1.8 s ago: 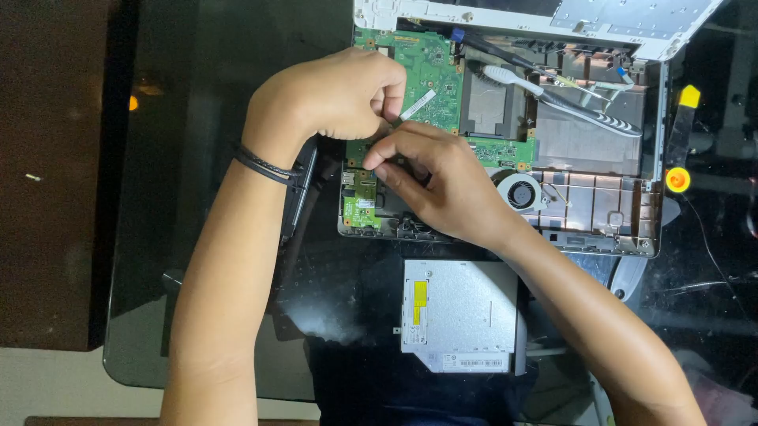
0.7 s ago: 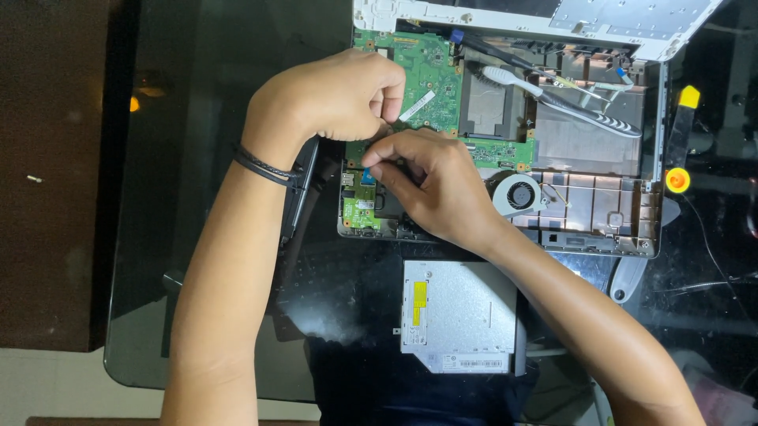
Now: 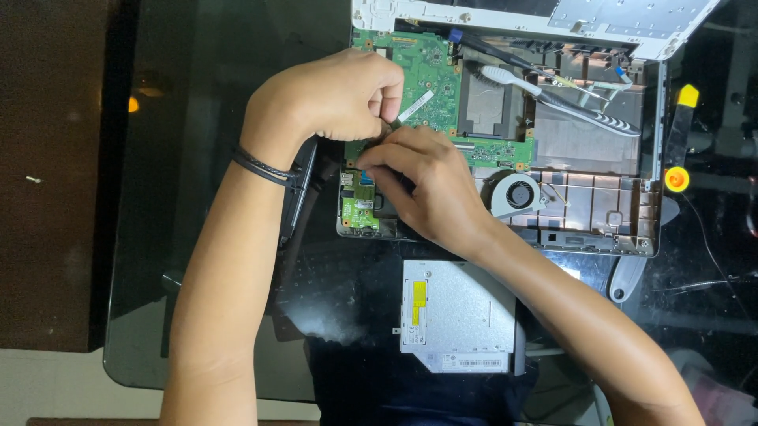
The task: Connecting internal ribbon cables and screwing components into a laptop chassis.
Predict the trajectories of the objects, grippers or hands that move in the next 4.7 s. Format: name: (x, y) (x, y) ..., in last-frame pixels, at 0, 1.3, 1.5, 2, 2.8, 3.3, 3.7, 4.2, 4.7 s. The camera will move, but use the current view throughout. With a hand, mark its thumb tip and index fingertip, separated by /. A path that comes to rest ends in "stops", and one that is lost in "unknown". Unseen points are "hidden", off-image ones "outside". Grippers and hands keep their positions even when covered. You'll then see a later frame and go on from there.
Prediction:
left hand: (367, 120)/(379, 122) (368, 119)/(376, 124) (369, 117)/(376, 125) (367, 124)/(376, 124) (344, 117)/(375, 125) (351, 132)/(377, 125) stops

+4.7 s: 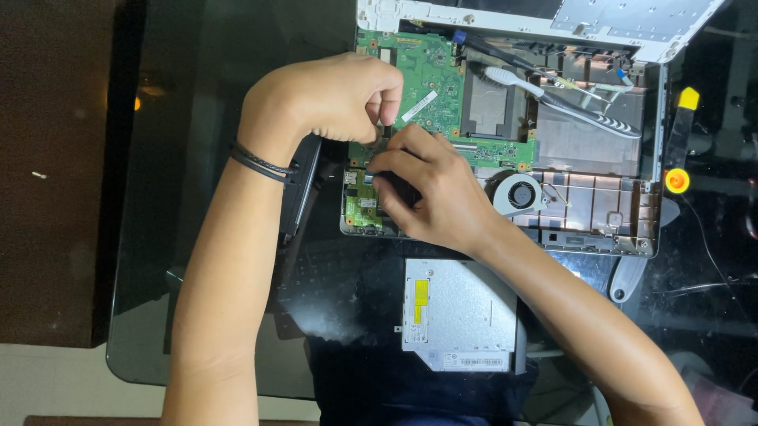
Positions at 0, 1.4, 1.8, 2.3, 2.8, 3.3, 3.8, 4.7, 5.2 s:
left hand: (354, 131)/(380, 124) (356, 130)/(377, 125) (353, 127)/(380, 124) (357, 129)/(381, 125) (354, 127)/(379, 125) (355, 131)/(379, 128) (349, 149)/(380, 135) (348, 130)/(374, 140) (346, 128)/(373, 142)
right hand: (376, 179)/(371, 171) (376, 177)/(374, 177) (384, 172)/(389, 175) (379, 176)/(381, 179) (381, 174)/(377, 174) (377, 173)/(378, 170) (375, 173)/(381, 174) (377, 167)/(385, 177) (390, 165)/(390, 176)

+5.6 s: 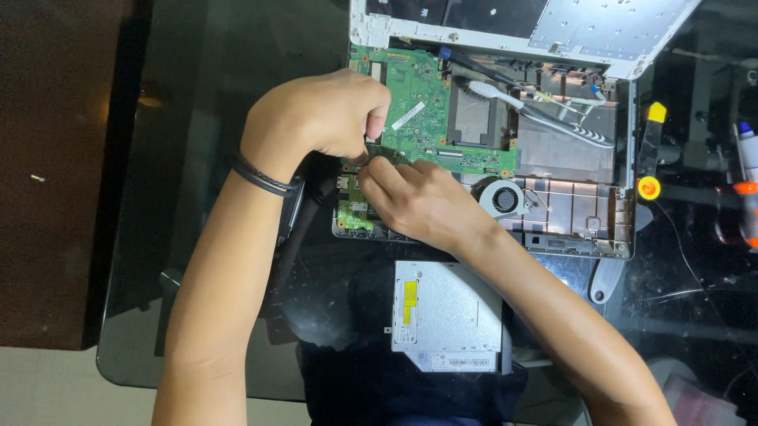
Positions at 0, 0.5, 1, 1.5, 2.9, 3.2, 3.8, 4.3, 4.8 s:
left hand: (342, 139)/(364, 146) (345, 145)/(361, 151) (346, 139)/(365, 148) (345, 146)/(367, 141) (336, 147)/(366, 143) (337, 145)/(367, 139) (337, 155)/(366, 145) (340, 160)/(370, 140) (345, 163)/(365, 138)
right hand: (381, 175)/(377, 184) (367, 181)/(372, 179) (366, 181)/(372, 183) (381, 176)/(368, 166) (399, 157)/(389, 180) (388, 157)/(388, 183) (377, 171)/(363, 166) (378, 173)/(361, 168) (373, 168)/(363, 166)

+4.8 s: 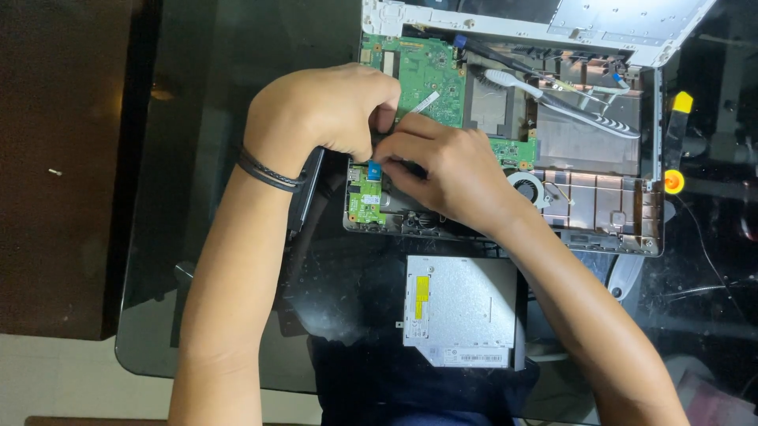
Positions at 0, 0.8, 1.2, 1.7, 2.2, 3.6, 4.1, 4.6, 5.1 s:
left hand: (357, 156)/(377, 131) (361, 174)/(379, 130) (350, 169)/(377, 132) (346, 141)/(375, 133) (343, 135)/(370, 140) (361, 139)/(382, 126) (362, 133)/(380, 129) (362, 161)/(385, 126) (347, 133)/(381, 119)
right hand: (387, 161)/(377, 160) (391, 160)/(388, 155) (371, 157)/(386, 160) (398, 149)/(386, 153) (405, 148)/(374, 144) (384, 176)/(377, 163) (379, 177)/(378, 165) (379, 176)/(381, 168) (377, 180)/(384, 160)

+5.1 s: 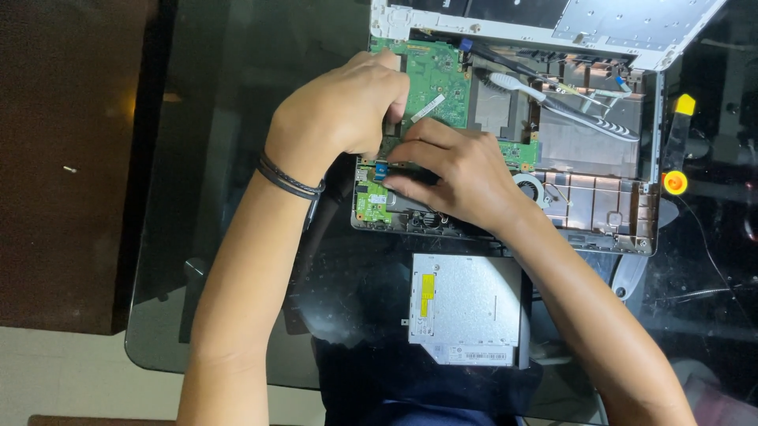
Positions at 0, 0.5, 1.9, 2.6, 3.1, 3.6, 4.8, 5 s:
left hand: (354, 134)/(388, 120) (354, 122)/(384, 121) (364, 149)/(384, 123) (362, 142)/(387, 125) (365, 142)/(383, 124) (361, 134)/(384, 125) (370, 152)/(385, 124) (372, 148)/(387, 125)
right hand: (384, 179)/(391, 159) (383, 163)/(390, 161) (382, 172)/(397, 152) (385, 170)/(389, 162) (380, 171)/(389, 160) (378, 169)/(386, 160) (464, 113)/(459, 117) (557, 89)/(555, 77)

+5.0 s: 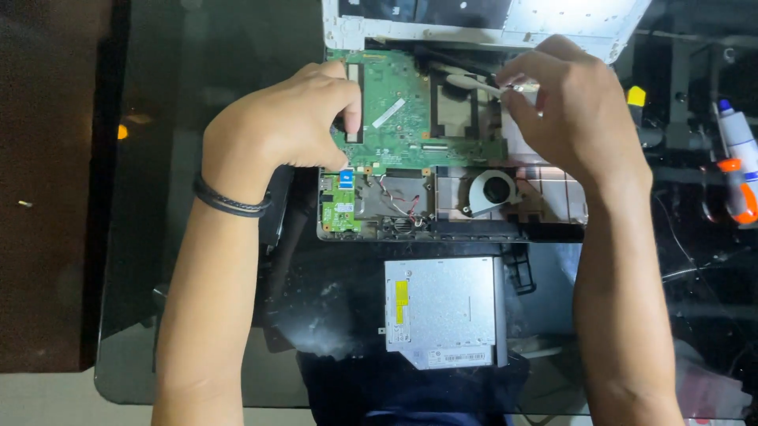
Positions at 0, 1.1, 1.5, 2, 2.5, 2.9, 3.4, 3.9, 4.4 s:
black precision screwdriver with blue cap: (471, 70) (585, 16) (576, 44) (549, 66) (540, 78) (541, 80) (542, 84) (547, 75) (572, 51)
left hand: (334, 163)/(347, 139) (433, 95)/(415, 72) (486, 106)/(465, 91) (471, 104)/(465, 94) (463, 103)/(459, 99) (457, 94)/(454, 93) (455, 92)/(451, 95) (458, 96)/(456, 98) (439, 87)/(443, 92)
right hand: (506, 92)/(503, 81) (552, 44)/(563, 36) (519, 68)/(492, 78) (493, 91)/(491, 83) (482, 99)/(479, 89) (486, 93)/(480, 85) (488, 95)/(484, 95) (491, 91)/(489, 82) (523, 69)/(510, 71)

